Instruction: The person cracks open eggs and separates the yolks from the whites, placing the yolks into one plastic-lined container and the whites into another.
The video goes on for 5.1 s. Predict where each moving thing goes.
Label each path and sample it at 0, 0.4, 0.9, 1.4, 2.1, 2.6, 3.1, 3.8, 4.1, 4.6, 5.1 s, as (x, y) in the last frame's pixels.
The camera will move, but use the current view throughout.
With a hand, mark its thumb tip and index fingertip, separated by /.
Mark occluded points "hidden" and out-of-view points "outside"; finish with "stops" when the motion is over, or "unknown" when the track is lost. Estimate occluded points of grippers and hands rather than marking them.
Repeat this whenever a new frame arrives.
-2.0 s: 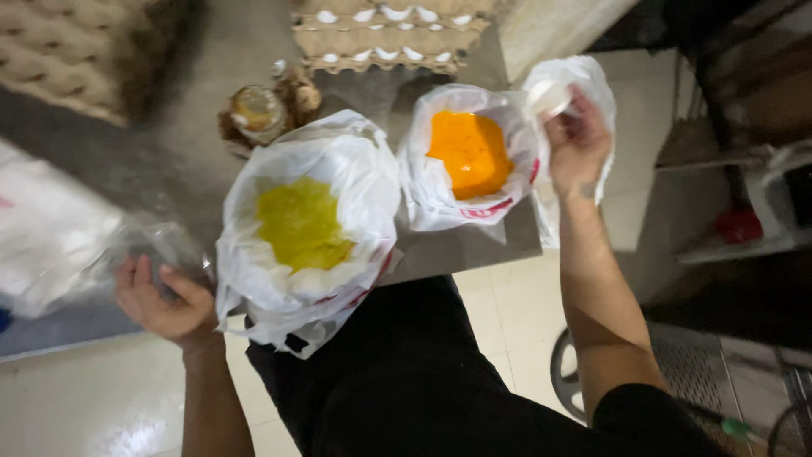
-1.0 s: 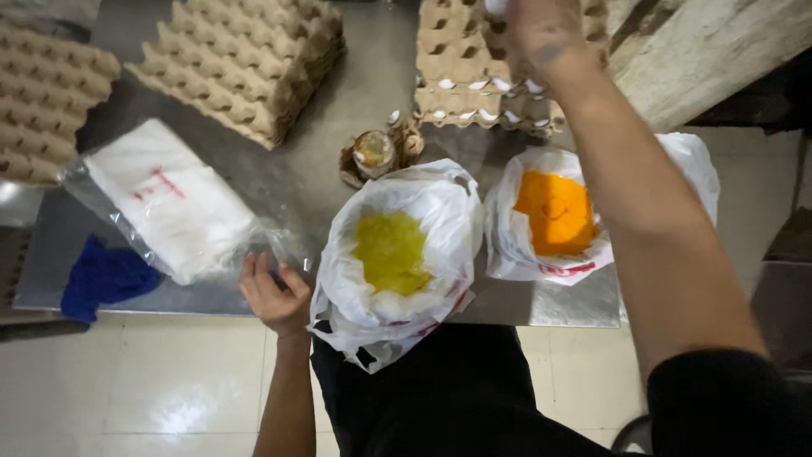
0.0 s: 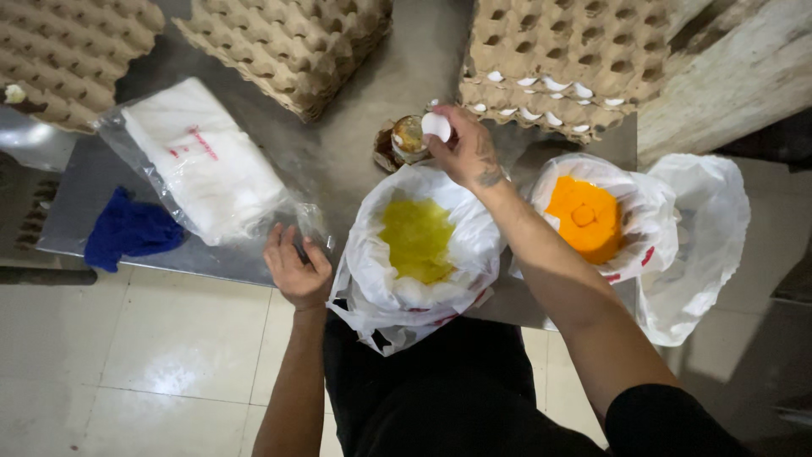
white egg: (435, 126) (446, 121) (461, 168) (460, 220) (456, 222) (445, 218) (450, 211) (423, 207) (419, 201) stops
left hand: (304, 239)/(292, 227) (308, 240)/(296, 228) (297, 231)/(278, 222) (454, 230)/(447, 207) (461, 226)/(455, 212) (434, 206)/(427, 194) (418, 215)/(406, 192) (409, 207)/(408, 190) (405, 201)/(407, 187) (405, 201)/(409, 190) (399, 198)/(405, 187)
right hand: (430, 137)/(437, 113) (445, 132)/(458, 103) (490, 154)/(462, 157) (459, 241)/(460, 204) (456, 233)/(453, 208) (455, 237)/(458, 205) (456, 232)/(462, 198) (493, 225)/(522, 196) (433, 257)/(475, 200) (435, 263)/(486, 202) (465, 255)/(520, 201)

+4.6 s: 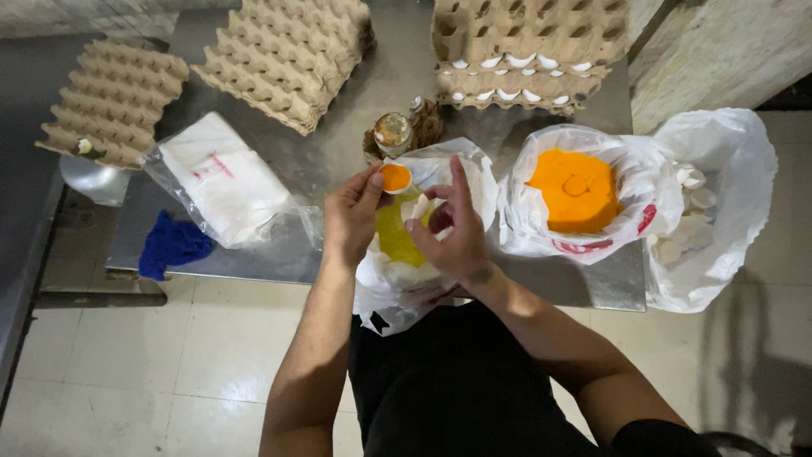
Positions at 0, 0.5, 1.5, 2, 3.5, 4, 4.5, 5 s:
white egg: (395, 178) (391, 177) (572, 184) (575, 174) hidden hidden hidden hidden
white egg: hidden hidden hidden hidden outside (406, 102) (418, 102) (413, 167)
left hand: (380, 175)/(385, 166) (374, 174)/(382, 163) (491, 159)/(492, 148) (565, 169)/(564, 155) (300, 220)/(288, 209) (296, 222)/(283, 210) (296, 226)/(284, 214) (400, 172)/(391, 147)
right hand: (411, 226)/(450, 162) (442, 218)/(486, 159) (564, 198)/(607, 164) (568, 198)/(590, 172) outside (402, 113)/(405, 88) (414, 105)/(419, 84) (434, 155)/(415, 155)

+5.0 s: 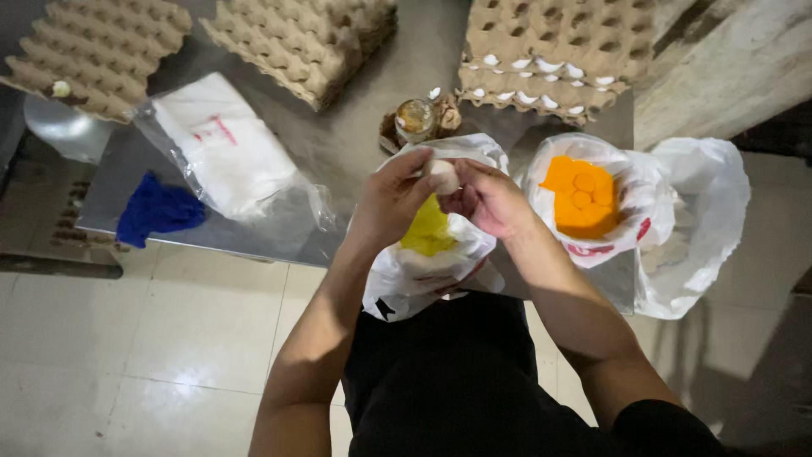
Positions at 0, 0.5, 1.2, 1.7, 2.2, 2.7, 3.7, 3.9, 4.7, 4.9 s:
white egg: (441, 176) (443, 182) (451, 181) (449, 176) (444, 170) (433, 169) (475, 157) (600, 190) (732, 175) hidden
left hand: (431, 180)/(423, 154) (443, 189)/(435, 174) (451, 190)/(445, 176) (432, 169)/(427, 154) (431, 179)/(425, 167) (418, 170)/(423, 161) (458, 152)/(467, 146) (547, 160)/(553, 142) (326, 185)/(313, 173) (312, 221)/(303, 206)
right hand: (463, 168)/(442, 165) (445, 199)/(446, 171) (461, 193)/(457, 171) (462, 194)/(464, 164) (456, 188)/(459, 156) (485, 180)/(505, 149) (502, 201)/(543, 158) (584, 201)/(634, 178) (726, 186)/(771, 178) (641, 106)/(669, 87)

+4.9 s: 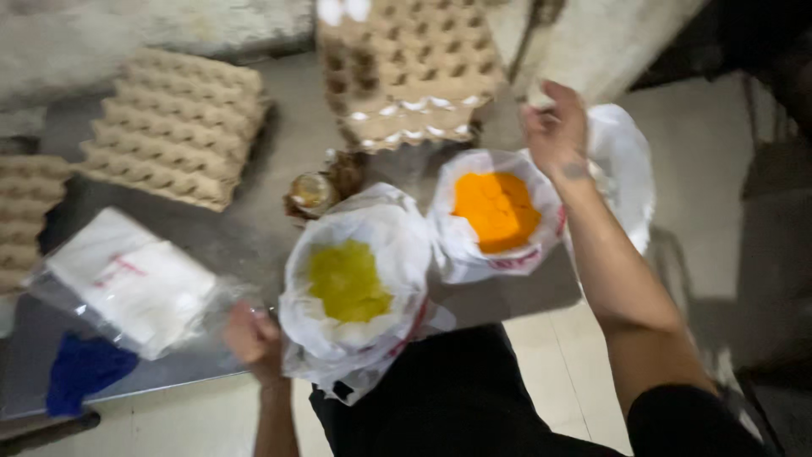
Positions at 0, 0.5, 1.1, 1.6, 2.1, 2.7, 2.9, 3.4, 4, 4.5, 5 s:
white egg: hidden (369, 3) (326, 175) (337, 171) (333, 244) (342, 252) (345, 253) (344, 240) (339, 245) (347, 238) (351, 226)
left hand: (250, 317)/(236, 307) (253, 307)/(239, 299) (248, 298)/(228, 294) (251, 309)/(229, 302) (326, 252)/(316, 228) (338, 263)/(329, 246) (341, 258)/(338, 251) (288, 244)/(292, 234) (335, 258)/(331, 240) (334, 251)/(327, 236) (348, 274)/(315, 240)
right hand: (526, 112)/(545, 88) (373, 13)/outside (324, 184)/(323, 160) (339, 175)/(341, 154) (352, 228)/(333, 229) (348, 264)/(339, 240) (351, 255)/(342, 238) (361, 253)/(354, 225) (354, 258)/(333, 235) (366, 250)/(360, 219) (368, 238)/(363, 207)

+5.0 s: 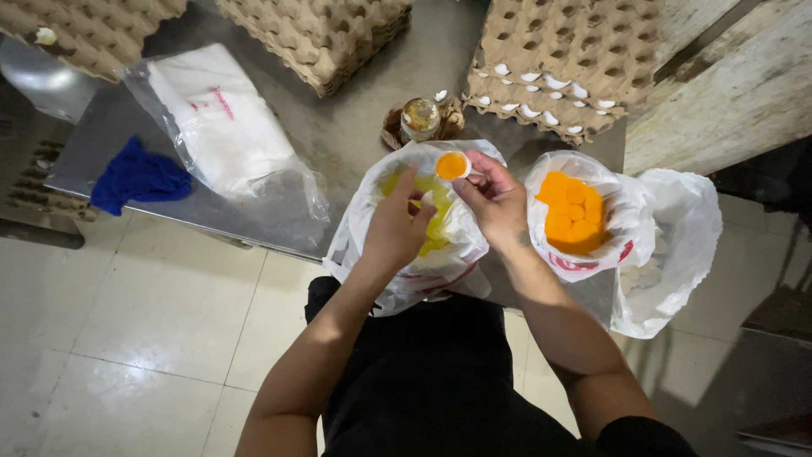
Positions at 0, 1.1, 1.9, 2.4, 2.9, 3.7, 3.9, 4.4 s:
white egg: (452, 166) (601, 199) (719, 211) hidden hidden hidden hidden hidden
white egg: hidden hidden hidden hidden hidden (438, 109) (446, 102) (450, 128)
left hand: (433, 208)/(415, 166) (449, 183)/(442, 166) (326, 198)/(321, 182) (329, 216)/(324, 204) (316, 220)/(315, 208) (316, 208)/(307, 193) (315, 209)/(307, 192) (308, 208)/(301, 186)
right hand: (459, 185)/(468, 155) (579, 216)/(593, 191) (711, 205)/(747, 198) outside outside (434, 118)/(445, 92) (437, 115)/(447, 90) (470, 128)/(459, 120)

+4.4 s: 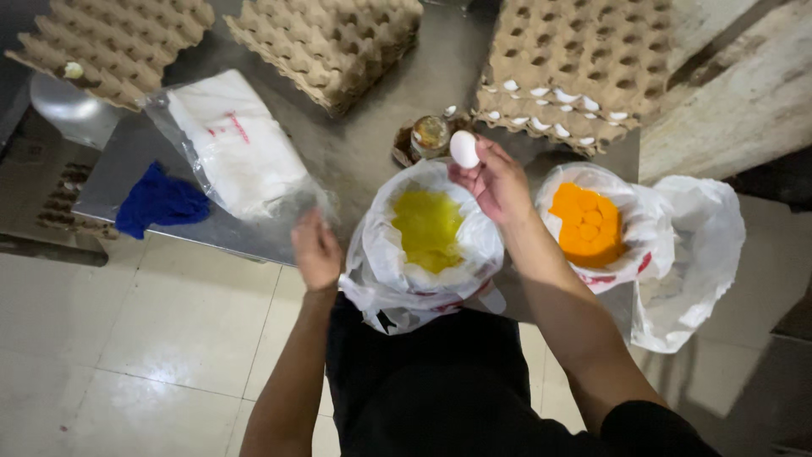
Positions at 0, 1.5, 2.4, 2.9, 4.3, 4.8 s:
white egg: (464, 149) (460, 216) (457, 203) (449, 204) (474, 176) (593, 213)
left hand: (325, 227)/(319, 206) (469, 216)/(465, 217) (407, 184)/(416, 179) (435, 216)/(435, 202) (455, 235)/(452, 200) (485, 200)/(471, 181)
right hand: (484, 148)/(474, 140) (462, 223)/(458, 201) (472, 216)/(471, 193) (462, 219)/(462, 189) (479, 196)/(486, 171) (574, 225)/(596, 202)

